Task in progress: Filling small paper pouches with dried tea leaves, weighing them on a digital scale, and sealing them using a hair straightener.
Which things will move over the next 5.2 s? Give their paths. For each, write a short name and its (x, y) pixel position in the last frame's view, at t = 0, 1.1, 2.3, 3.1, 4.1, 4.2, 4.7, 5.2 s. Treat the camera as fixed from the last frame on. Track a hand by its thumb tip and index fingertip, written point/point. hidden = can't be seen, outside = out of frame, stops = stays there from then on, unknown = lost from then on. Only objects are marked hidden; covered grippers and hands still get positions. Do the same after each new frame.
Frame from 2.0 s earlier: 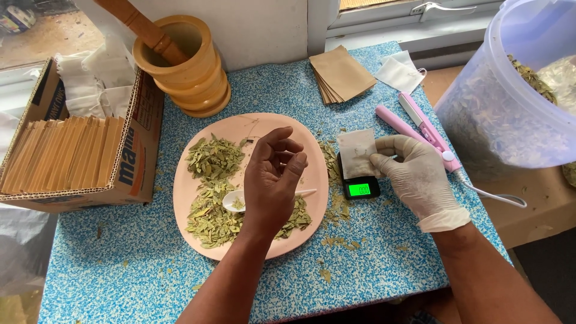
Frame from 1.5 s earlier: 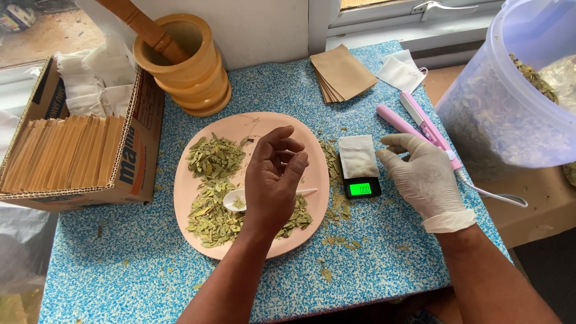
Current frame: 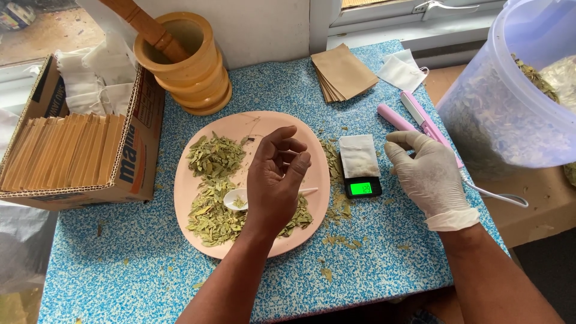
white filled tea pouch: (359, 157) (357, 156) (326, 164) (296, 159) (327, 182) (324, 181) (305, 158) (304, 156)
left hand: (304, 156)/(293, 132) (304, 156)/(293, 132) (333, 175)/(317, 137) (306, 157)/(301, 158) (333, 188)/(337, 149) (334, 189)/(338, 164) (300, 153)/(302, 147) (293, 149)/(298, 142)
right hand: (386, 145)/(384, 140) (367, 133)/(364, 116) (338, 152)/(332, 131) (372, 144)/(372, 118) (339, 195)/(333, 181) (339, 194)/(331, 181) (400, 144)/(417, 111) (403, 141)/(420, 121)

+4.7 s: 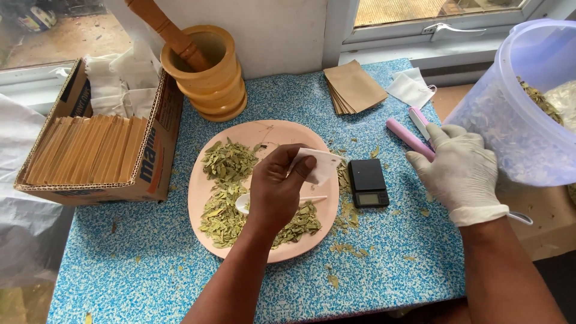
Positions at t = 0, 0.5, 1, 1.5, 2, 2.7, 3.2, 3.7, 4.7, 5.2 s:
white filled tea pouch: (318, 166) (316, 163) (321, 169) (322, 174) (326, 177) (328, 180) (328, 181) (329, 181) (333, 173) (319, 179)
pink hair straightener: (428, 144) (425, 146) (372, 169) (361, 173) (358, 174) (357, 174) (358, 174) (357, 174) (361, 170) (352, 180)
left hand: (313, 161)/(315, 155) (307, 156)/(311, 150) (317, 163)/(317, 152) (318, 168)/(320, 146) (323, 171)/(322, 146) (325, 172)/(322, 146) (325, 172)/(322, 146) (325, 172)/(323, 146) (318, 167)/(311, 140) (286, 171)/(281, 147)
right hand: (408, 157)/(425, 126) (410, 155)/(428, 135) (362, 191)/(373, 131) (354, 192)/(361, 151) (352, 192)/(358, 154) (350, 192)/(358, 154) (349, 192)/(357, 154) (349, 192)/(357, 154) (354, 179)/(359, 149) (342, 187)/(348, 155)

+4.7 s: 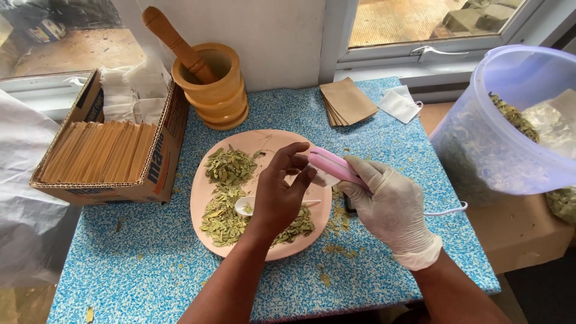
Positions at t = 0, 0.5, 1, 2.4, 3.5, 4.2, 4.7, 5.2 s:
white filled tea pouch: (325, 176) (312, 181) (291, 187) (260, 168) (259, 175) stops
pink hair straightener: (349, 173) (340, 179) (322, 185) (289, 160) (289, 167) stops
left hand: (311, 171)/(305, 146) (282, 173)/(277, 152) (263, 165)/(259, 147) (240, 166)/(239, 152) (247, 168)/(246, 158) (251, 171)/(250, 161) stops
right hand: (343, 182)/(349, 155) (333, 189)/(338, 160) (317, 194)/(321, 166) (289, 174)/(289, 146) (286, 174)/(288, 149) stops

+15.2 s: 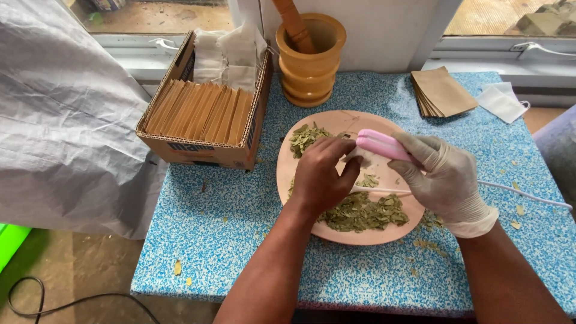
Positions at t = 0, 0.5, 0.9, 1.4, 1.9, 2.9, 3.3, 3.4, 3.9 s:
pink hair straightener: (398, 150) (400, 147) (398, 155) (398, 153) (399, 154) (401, 157) (401, 159) (402, 161) (405, 164)
left hand: (357, 158)/(357, 149) (356, 155)/(357, 145) (355, 154)/(358, 141) (357, 153)/(360, 140) (358, 153)/(361, 140) (361, 152)/(366, 145) (360, 154)/(366, 146) (361, 154)/(368, 146) (367, 156)/(375, 150)

